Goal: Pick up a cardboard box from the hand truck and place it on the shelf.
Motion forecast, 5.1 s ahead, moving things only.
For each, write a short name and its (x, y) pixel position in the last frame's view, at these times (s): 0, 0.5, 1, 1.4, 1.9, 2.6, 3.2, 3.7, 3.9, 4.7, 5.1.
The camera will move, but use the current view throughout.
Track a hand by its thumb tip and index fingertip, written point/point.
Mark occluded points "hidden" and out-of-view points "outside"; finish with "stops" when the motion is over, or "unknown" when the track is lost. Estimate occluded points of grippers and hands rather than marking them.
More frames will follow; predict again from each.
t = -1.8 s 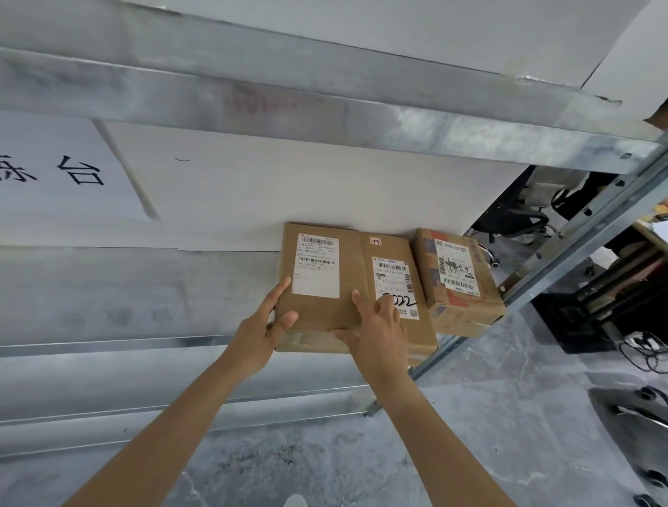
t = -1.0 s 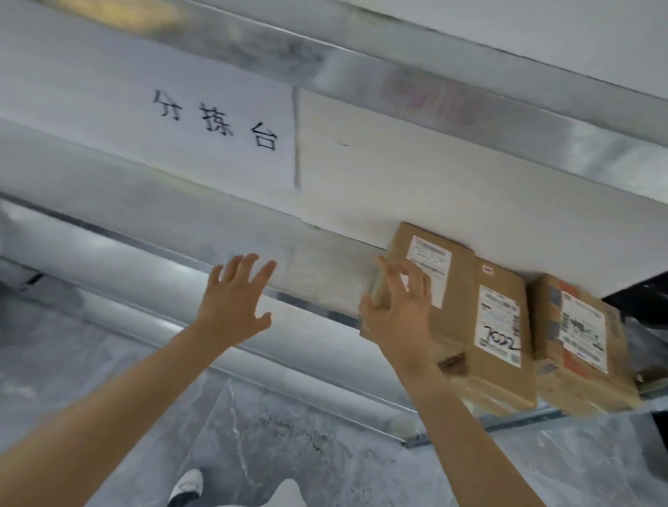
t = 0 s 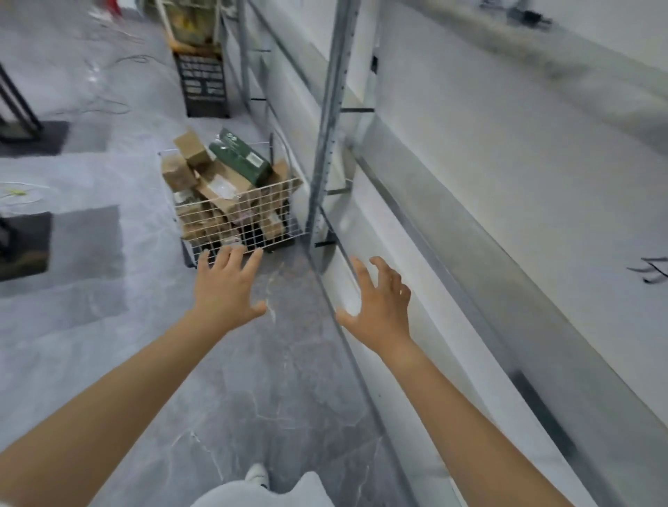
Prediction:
narrow brown box marked 7786: (192, 149) (192, 149) (192, 149) (192, 149) (192, 149) (197, 146) (201, 157) (203, 150) (204, 146) (225, 112) (274, 128)
left hand: (270, 298)/(260, 241) (230, 248)/(216, 206) (235, 187)/(214, 156) (209, 173)/(188, 150) (172, 143)/(155, 122) (159, 143)/(139, 142) (156, 134)/(143, 146) (166, 136)/(153, 135) (168, 124)/(167, 131) (213, 93)/(203, 87) (255, 109)/(254, 99)
right hand: (338, 305)/(355, 257) (292, 233)/(302, 199) (283, 173)/(288, 145) (255, 159)/(257, 136) (218, 137)/(221, 119) (189, 132)/(198, 122) (177, 141)/(201, 129) (178, 133)/(206, 126) (187, 130)/(209, 121) (218, 106)/(230, 86) (273, 113)/(279, 105)

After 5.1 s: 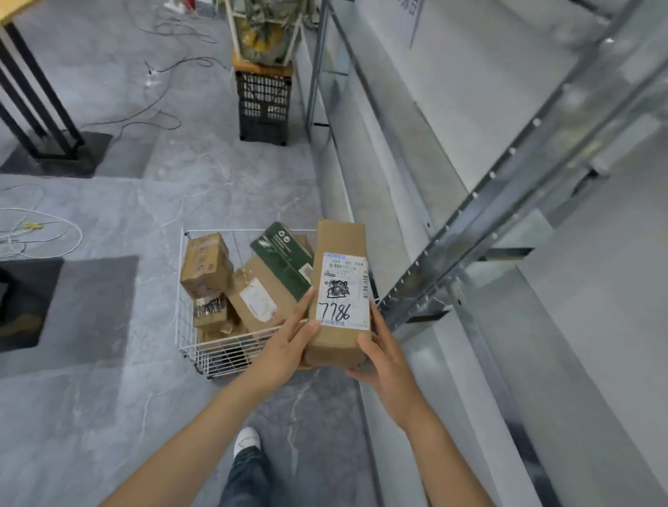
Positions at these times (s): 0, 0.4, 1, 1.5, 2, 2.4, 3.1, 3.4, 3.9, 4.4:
narrow brown box marked 7786: (340, 293) (424, 410) outside hidden hidden hidden hidden hidden hidden hidden
left hand: (318, 319)/(317, 286) (402, 459)/(403, 410) outside unknown
right hand: (352, 333)/(363, 299) (446, 489)/(453, 426) outside unknown

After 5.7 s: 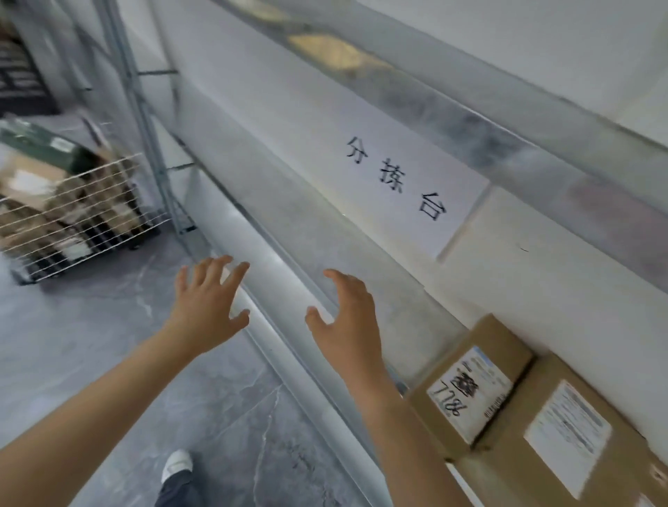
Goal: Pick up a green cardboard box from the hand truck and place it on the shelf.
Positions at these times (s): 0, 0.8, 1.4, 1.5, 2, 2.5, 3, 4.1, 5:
green cardboard box: (47, 146) (47, 146) (47, 146) (47, 146) (47, 146) (47, 146) (47, 146) (50, 140) outside
left hand: (246, 313)/(242, 264) outside outside outside outside outside outside outside outside
right hand: (309, 305)/(323, 269) (25, 233)/(45, 188) outside outside outside outside outside (3, 137)/(23, 111) outside

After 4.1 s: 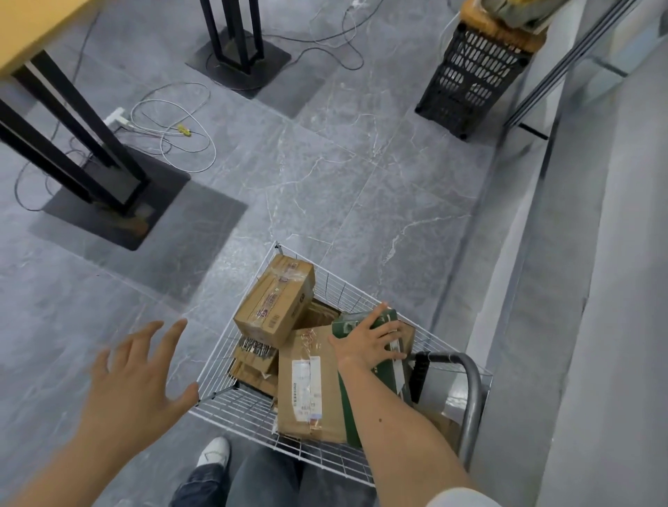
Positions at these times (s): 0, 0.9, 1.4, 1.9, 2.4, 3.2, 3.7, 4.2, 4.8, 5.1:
green cardboard box: (371, 366) (314, 387) (276, 424) hidden hidden hidden hidden hidden hidden hidden
left hand: (199, 389)/(181, 335) (274, 350)/(277, 368) (198, 453)/(235, 430) unknown
right hand: (326, 329)/(389, 305) (264, 477)/(267, 435) outside unknown

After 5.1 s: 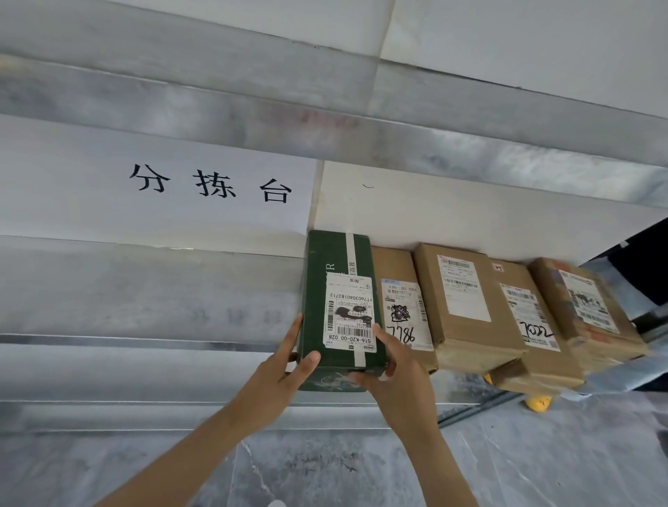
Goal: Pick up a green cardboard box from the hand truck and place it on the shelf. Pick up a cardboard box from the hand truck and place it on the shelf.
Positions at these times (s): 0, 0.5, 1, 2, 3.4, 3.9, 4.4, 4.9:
left hand: (323, 349)/(306, 307) (270, 347)/(259, 312) (19, 423)/outside unknown
right hand: (346, 376)/(375, 324) (317, 326)/(327, 295) (127, 341)/(116, 283) outside outside outside outside outside

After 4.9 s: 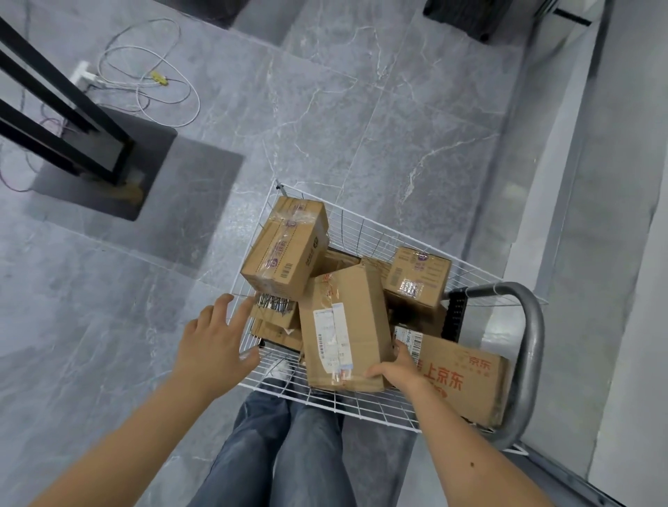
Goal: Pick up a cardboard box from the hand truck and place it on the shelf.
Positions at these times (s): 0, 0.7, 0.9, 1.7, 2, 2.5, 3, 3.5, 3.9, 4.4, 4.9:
flat taped brown box with torn label: (344, 327) (379, 276) (381, 246) hidden hidden hidden hidden hidden hidden hidden hidden
left hand: (261, 349)/(250, 296) (317, 344)/(294, 282) (290, 284)/(288, 234) outside unknown
right hand: (363, 375)/(391, 342) (409, 348)/(418, 311) (425, 335)/(425, 302) unknown

